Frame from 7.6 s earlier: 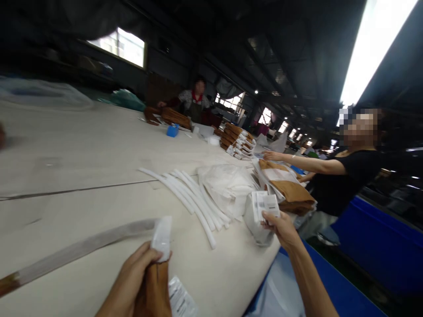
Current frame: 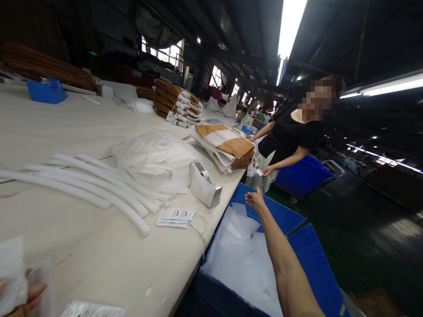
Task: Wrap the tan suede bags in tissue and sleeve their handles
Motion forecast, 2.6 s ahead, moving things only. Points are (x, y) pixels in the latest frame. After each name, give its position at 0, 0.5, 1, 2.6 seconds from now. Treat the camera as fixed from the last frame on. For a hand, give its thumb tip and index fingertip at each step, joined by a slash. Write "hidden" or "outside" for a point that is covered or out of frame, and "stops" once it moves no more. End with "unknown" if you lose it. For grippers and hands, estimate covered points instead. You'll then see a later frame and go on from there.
right hand: (248, 187)/(248, 189) (248, 181)/(247, 182) (129, 252)/(128, 246) unknown

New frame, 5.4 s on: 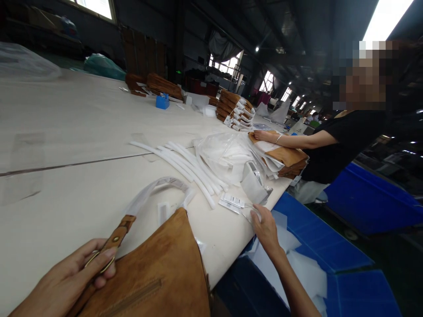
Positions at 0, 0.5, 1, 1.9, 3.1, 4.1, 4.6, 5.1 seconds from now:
tan suede bag: (152, 282) (136, 311) outside outside outside outside outside outside
small white tissue sheet: hidden hidden hidden (184, 212) (107, 264) (71, 261) (65, 260) (66, 254)
right hand: (252, 211)/(250, 205) (263, 240)/(260, 236) (260, 207)/(265, 202) (197, 212)/(209, 205) (95, 264)/(98, 248) (117, 251)/(103, 250) (67, 257)/(101, 251) (81, 244)/(100, 255)

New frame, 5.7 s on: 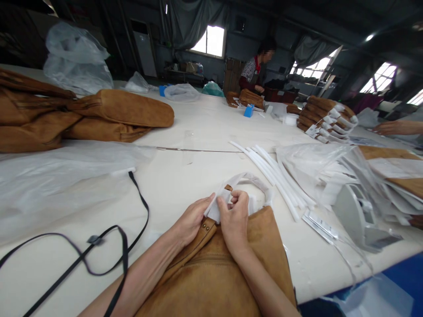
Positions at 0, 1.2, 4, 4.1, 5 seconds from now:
tan suede bag: (215, 277) (216, 278) hidden (242, 258) (220, 279)
left hand: (219, 195)/(226, 200) (227, 203)/(225, 202) unknown
right hand: (222, 198)/(228, 198) (222, 195)/(225, 197) (399, 258)/(411, 270) (399, 265)/(407, 275) (227, 210)/(236, 218)

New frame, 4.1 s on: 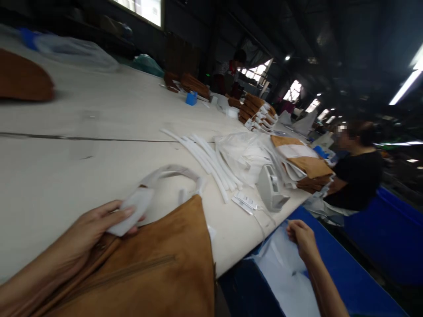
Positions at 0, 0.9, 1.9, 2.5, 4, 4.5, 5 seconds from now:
tan suede bag: (152, 269) (101, 316) (106, 311) (130, 269) (169, 237) (184, 223) (139, 274)
small white tissue sheet: (131, 211) (124, 219) (119, 216) (123, 219) (133, 207) (136, 201) (125, 211)
left hand: (145, 208)/(138, 208) (131, 216)/(133, 219) (122, 211)/(131, 210) (127, 208)/(140, 201) unknown
right hand: (287, 220)/(290, 225) (125, 217)/(147, 222) (125, 220)/(136, 222) (118, 211)/(130, 209) (122, 192)/(140, 198) (118, 199)/(136, 197) (134, 192)/(136, 199)

